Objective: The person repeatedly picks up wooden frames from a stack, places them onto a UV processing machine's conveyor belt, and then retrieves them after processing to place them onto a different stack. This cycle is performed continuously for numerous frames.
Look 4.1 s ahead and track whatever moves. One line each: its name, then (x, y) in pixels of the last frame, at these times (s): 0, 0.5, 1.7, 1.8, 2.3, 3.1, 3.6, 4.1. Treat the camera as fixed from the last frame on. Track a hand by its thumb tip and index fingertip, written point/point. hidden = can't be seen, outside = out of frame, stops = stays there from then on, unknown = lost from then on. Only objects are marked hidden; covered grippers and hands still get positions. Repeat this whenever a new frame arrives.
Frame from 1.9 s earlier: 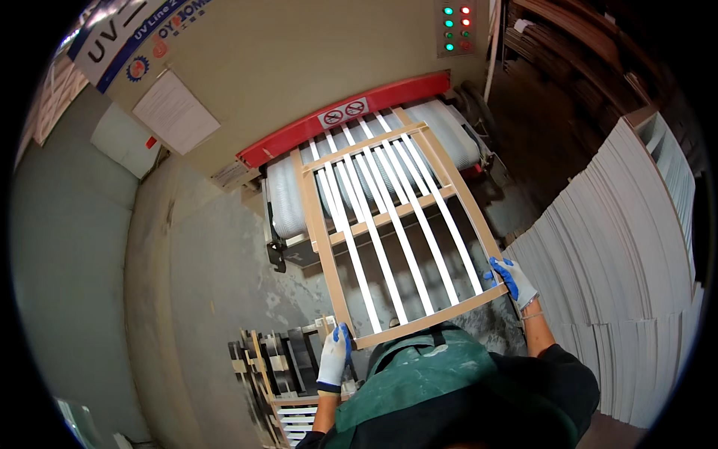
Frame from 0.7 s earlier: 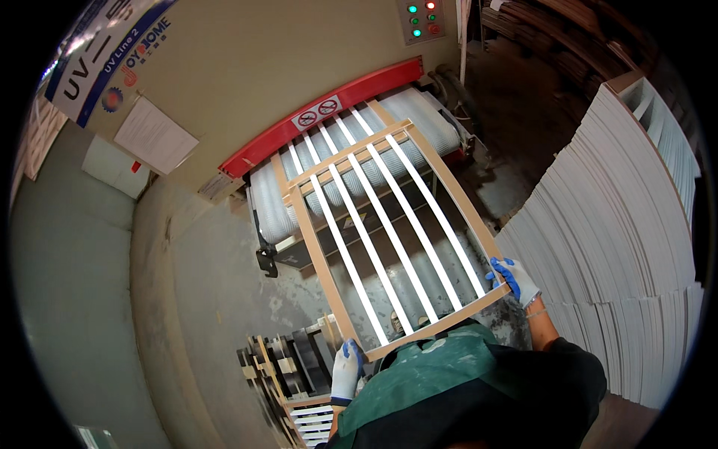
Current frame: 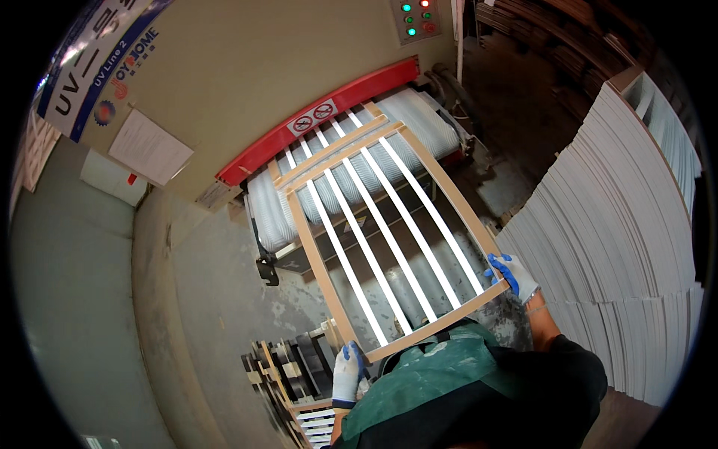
wooden frame with white slats: (387, 232) (373, 215) (354, 164) stops
wooden frame with white slats: hidden hidden (335, 432) (335, 432) (330, 434) (306, 445) (269, 393) (352, 284)
wooden frame with white slats: (319, 428) (319, 428) (319, 428) (319, 428) (325, 436) (305, 443) (280, 376) (360, 268)
left hand: (353, 346)/(356, 351) (341, 329)/(341, 326) (407, 444)/(400, 440) (410, 444)/(403, 441) (387, 444)/(394, 443) outside (330, 436)/(331, 427) (330, 355)/(327, 357)
right hand: (491, 258)/(488, 262) (477, 228)/(476, 236) (444, 291)/(443, 297) (408, 329)/(416, 334) (365, 387)/(368, 379) (331, 412)/(343, 403) (390, 353)/(396, 344) (475, 278)/(481, 286)

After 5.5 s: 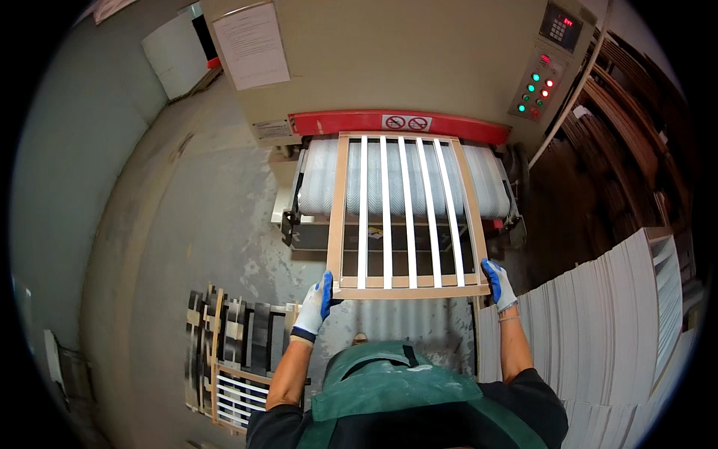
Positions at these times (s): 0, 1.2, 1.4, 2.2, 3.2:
wooden frame with white slats: (406, 204) (453, 163) stops
wooden frame with white slats: (406, 211) (418, 251) (419, 255) (424, 260) (421, 240)
left hand: (331, 280)/(337, 282) (325, 348)/(327, 333) (327, 354)/(330, 337) (333, 350)/(333, 352) (340, 319)/(340, 326)
right hand: (487, 263)/(480, 262) (489, 319)/(484, 317) (491, 322)/(486, 320) (493, 329)/(489, 326) (491, 297)/(487, 304)

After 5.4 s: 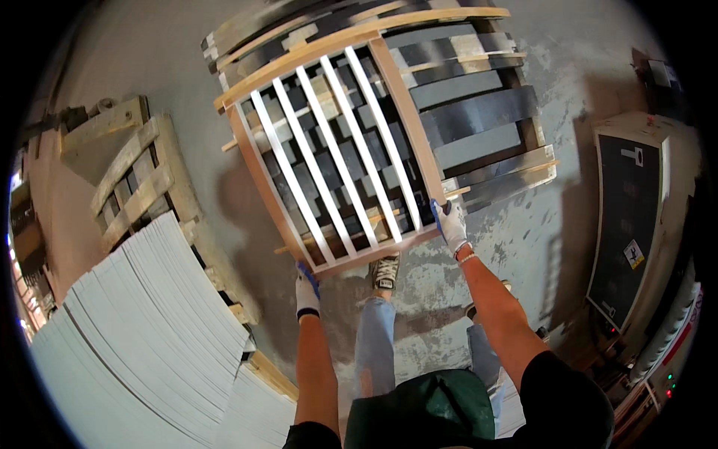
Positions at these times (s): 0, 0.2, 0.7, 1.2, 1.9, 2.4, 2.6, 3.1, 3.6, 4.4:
wooden frame with white slats: (334, 161) (344, 166) (509, 230) hidden (658, 364) (666, 346) (667, 341) (668, 337) (677, 333) (677, 333)
wooden frame with white slats: (333, 157) (356, 154) hidden hidden hidden hidden hidden hidden hidden hidden
left hand: (298, 263)/(308, 264) (284, 279)/(297, 281) (289, 343)/(301, 334) (631, 423)/(623, 405) (661, 372)/(651, 367) (672, 353)/(659, 349) (677, 342)/(662, 341) (679, 321)/(674, 314) (667, 346)/(658, 341) (647, 357)/(637, 342)
right hand: (434, 204)/(446, 207) (441, 215)/(439, 212) (577, 309)/(571, 307) (618, 427)/(619, 419) (603, 416)/(600, 412) (614, 405)/(612, 397) (618, 402)/(617, 391) (622, 400)/(622, 389) (615, 410)/(613, 404) (597, 425)/(594, 418)

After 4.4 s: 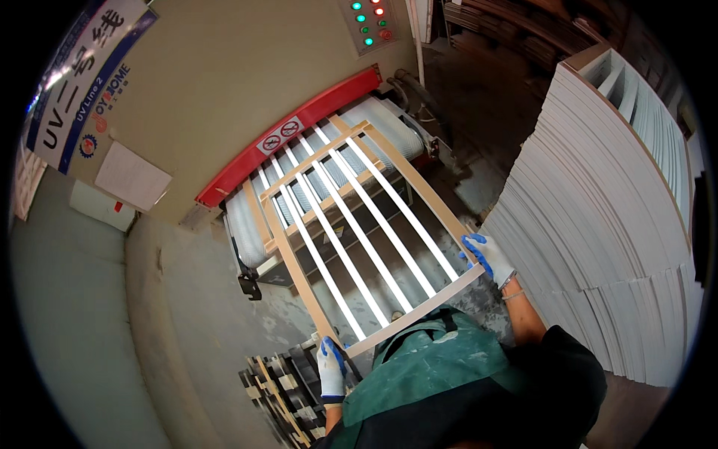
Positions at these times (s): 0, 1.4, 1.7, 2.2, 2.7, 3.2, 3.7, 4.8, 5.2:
wooden frame with white slats: (361, 233) (361, 242) (362, 240) (356, 235) (352, 165) stops
wooden frame with white slats: (634, 112) (634, 112) (634, 112) (634, 112) (666, 141) (651, 175) (643, 217) (433, 295) (421, 300)
left hand: (327, 340)/(333, 340) (330, 347)/(334, 346) (322, 336)/(329, 342) (321, 316)/(331, 317) (329, 280)/(331, 276) (381, 173)/(378, 161) (519, 205)/(505, 191) (392, 375)/(391, 376) (381, 374)/(381, 376)
right hand: (466, 238)/(463, 241) (463, 248)/(460, 251) (459, 237)/(453, 240) (545, 235)/(562, 220) (653, 215)/(682, 203) (627, 252)/(644, 240) (575, 334)/(593, 322) (497, 355)/(479, 349) (488, 358)/(468, 347)

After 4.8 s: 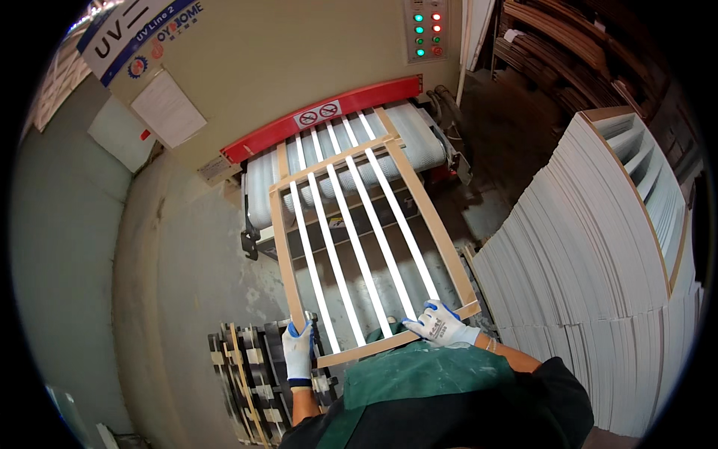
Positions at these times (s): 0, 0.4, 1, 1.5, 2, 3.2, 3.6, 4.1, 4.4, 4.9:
wooden frame with white slats: (361, 245) (350, 249) (339, 223) (336, 203) (335, 193) (400, 169) stops
wooden frame with white slats: (645, 180) (645, 180) (645, 180) (645, 180) (645, 180) (641, 228) (600, 239) (506, 298) (477, 303) (442, 264)
left hand: (309, 325)/(309, 328) (300, 321)/(300, 326) (296, 323)/(293, 304) (287, 289)/(297, 306) (279, 267)/(279, 267) (478, 194)/(480, 197) (429, 269)/(423, 273) (359, 359)/(359, 363) (350, 368)/(350, 368) (325, 332)/(321, 341)
right hand: (424, 334)/(404, 322) (414, 338)/(394, 319) (404, 307)/(390, 288) (415, 282)/(411, 257) (618, 250)/(647, 239) (562, 352)/(572, 334) (538, 357)/(539, 341) (492, 350)/(483, 341) (477, 351)/(468, 343) (455, 328)/(448, 316)

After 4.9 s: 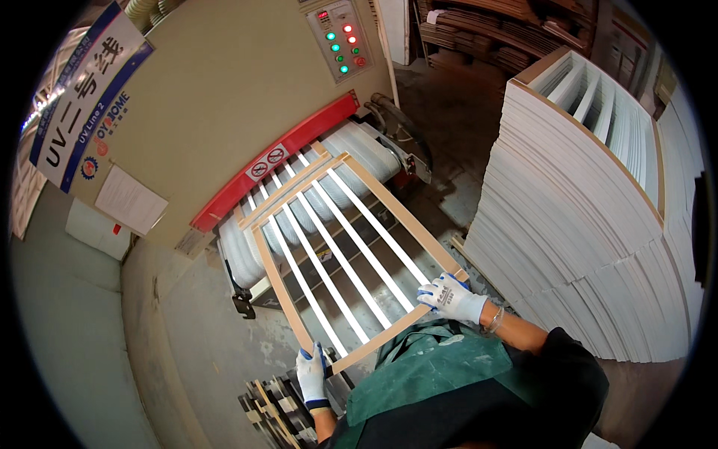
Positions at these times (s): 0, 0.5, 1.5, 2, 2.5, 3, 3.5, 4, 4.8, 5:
wooden frame with white slats: (348, 258) (327, 242) (356, 216) (356, 216) (356, 216) (356, 216) (356, 216) (356, 216) (356, 216) hidden
wooden frame with white slats: (600, 112) (600, 112) (601, 110) (590, 129) (558, 176) (491, 203) (423, 295) (412, 304) (385, 269) (383, 261)
left hand: (316, 344)/(318, 353) (308, 323)/(305, 329) (299, 278)/(298, 283) (331, 207)/(330, 200) (412, 162)/(429, 164) (412, 294)/(409, 297) (391, 390)/(391, 394) (390, 391)/(388, 395) (352, 350)/(346, 356) (345, 344)/(343, 350)
right hand: (434, 308)/(422, 299) (427, 289)/(418, 270) (614, 195)/(634, 169) (596, 208)/(606, 193) (569, 328)/(578, 311) (541, 346)/(542, 335) (511, 353)/(508, 346) (497, 350)/(492, 338) (479, 330)/(473, 316) (495, 332)/(491, 317)

